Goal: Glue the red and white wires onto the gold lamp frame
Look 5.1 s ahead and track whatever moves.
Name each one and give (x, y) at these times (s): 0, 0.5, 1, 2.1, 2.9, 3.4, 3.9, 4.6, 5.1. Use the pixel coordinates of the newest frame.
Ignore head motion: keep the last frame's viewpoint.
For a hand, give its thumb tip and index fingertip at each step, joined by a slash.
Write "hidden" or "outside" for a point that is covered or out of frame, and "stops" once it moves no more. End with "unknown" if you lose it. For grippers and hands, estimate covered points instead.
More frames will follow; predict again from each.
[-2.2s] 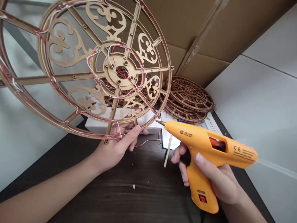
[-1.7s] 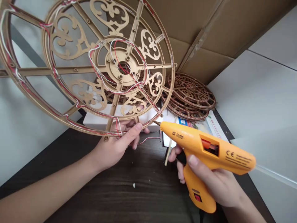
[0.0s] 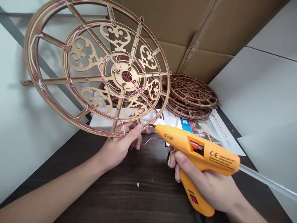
gold lamp frame with red and white wires: (123, 76) (125, 75) (126, 77) (126, 79) (133, 80) (138, 90) (139, 89) (135, 90) (131, 91)
orange hot glue gun: (195, 155) (193, 158) (194, 154) hidden (216, 156) stops
left hand: (143, 124)/(150, 128) (144, 125)/(149, 130) (144, 123)/(149, 133) (145, 129)/(148, 135) (148, 142)/(150, 137) (149, 144)/(157, 138) (144, 147)/(154, 139) (145, 149)/(155, 140) (146, 145)/(153, 137)
right hand: (175, 154)/(172, 167) (172, 158)/(173, 180) (173, 153)/(171, 168) unknown

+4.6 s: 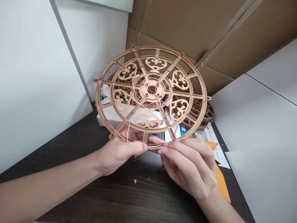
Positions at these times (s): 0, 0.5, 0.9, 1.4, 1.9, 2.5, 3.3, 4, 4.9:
gold lamp frame with red and white wires: (152, 90) (148, 91) (150, 88) (151, 88) (154, 91) (163, 91) (160, 93) (167, 96) (164, 96)
left hand: (155, 147)/(164, 140) (155, 144)/(163, 137) (151, 141)/(157, 139) (151, 142)/(157, 135) (150, 145)/(156, 142) (147, 149)/(159, 143) (151, 144)/(162, 139) (154, 152)/(163, 147) (151, 145)/(162, 138)
right hand: (164, 152)/(162, 149) (162, 150)/(154, 145) (161, 147)/(157, 140) (157, 137)/(151, 136) (155, 141)/(155, 143) (156, 142)/(159, 148) (156, 141)/(155, 144) (154, 144)/(159, 151) (156, 143)/(155, 148)

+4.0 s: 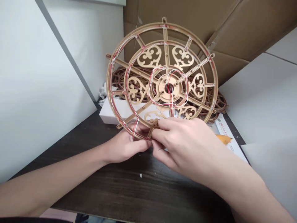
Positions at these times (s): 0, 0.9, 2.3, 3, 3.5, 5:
gold lamp frame with red and white wires: (168, 87) (164, 87) (154, 94) (154, 91) (154, 92) (157, 93)
left hand: (157, 147)/(166, 141) (153, 139)/(164, 132) (149, 138)/(160, 129) (149, 137)/(159, 129) (149, 138)/(162, 133) (148, 138)/(162, 126)
right hand: (157, 139)/(162, 146) (158, 138)/(158, 143) (169, 142)/(163, 137) (165, 144)/(162, 138) (169, 141)/(161, 139) (168, 141)/(170, 140)

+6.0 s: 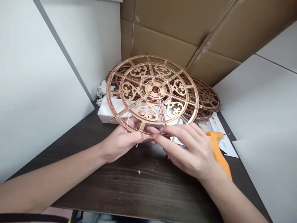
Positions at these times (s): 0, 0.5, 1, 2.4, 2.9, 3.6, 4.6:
gold lamp frame with red and white wires: (155, 90) (155, 91) (161, 87) (161, 84) (161, 68) (173, 72) (172, 69)
left hand: (152, 137)/(158, 132) (153, 136)/(155, 131) (153, 137)/(154, 133) (150, 130)/(157, 123) (150, 133)/(160, 123) (155, 129)/(149, 125) (153, 125)/(143, 124)
right hand: (164, 139)/(156, 137) (162, 138)/(153, 135) (160, 139)/(154, 137) (193, 125)/(189, 118) (200, 110)/(197, 110) (210, 113)/(207, 115) (204, 116)/(202, 116)

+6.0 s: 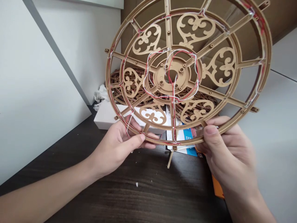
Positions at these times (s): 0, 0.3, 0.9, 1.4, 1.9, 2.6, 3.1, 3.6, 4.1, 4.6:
gold lamp frame with red and white wires: (172, 75) (174, 74) (171, 73) (172, 79) (171, 82) (167, 79) (167, 76) (175, 74) (175, 72) (178, 70)
left hand: (151, 135)/(143, 132) (150, 136)/(140, 133) (148, 132)/(140, 130) (144, 131)/(149, 126) (143, 133)/(150, 122) (154, 139)/(149, 125) (153, 137)/(146, 126) (122, 117)/(134, 113) (133, 117)/(137, 110) (135, 119)/(135, 113)
right hand: (206, 128)/(206, 126) (207, 129)/(206, 126) (203, 127)/(202, 128) (200, 125)/(196, 128) (200, 123)/(196, 127) (192, 133)/(193, 133) (189, 137)/(192, 135) (202, 129)/(200, 125) (206, 126)/(203, 122) (206, 124)/(202, 124)

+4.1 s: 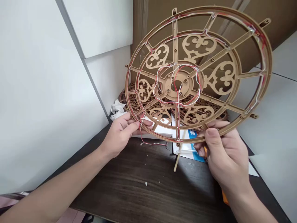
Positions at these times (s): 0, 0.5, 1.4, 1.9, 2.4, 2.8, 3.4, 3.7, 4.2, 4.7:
gold lamp frame with red and white wires: (179, 84) (181, 83) (179, 87) (180, 84) (167, 92) (167, 92) stops
left hand: (144, 122)/(147, 116) (145, 123)/(145, 118) (132, 112)/(138, 109) (137, 114)/(142, 104) (145, 121)/(151, 113) (140, 122)/(152, 108) (141, 125)/(156, 116) (144, 126)/(157, 111) (142, 124)/(156, 111) (142, 123)/(152, 108)
right hand: (208, 129)/(206, 126) (208, 128)/(206, 128) (195, 138)/(190, 136) (189, 141)/(183, 139) (180, 144)/(178, 149) (178, 143)/(175, 146) (176, 143)/(174, 150) (174, 142)/(174, 148) (174, 143)/(180, 153) (172, 144)/(191, 159)

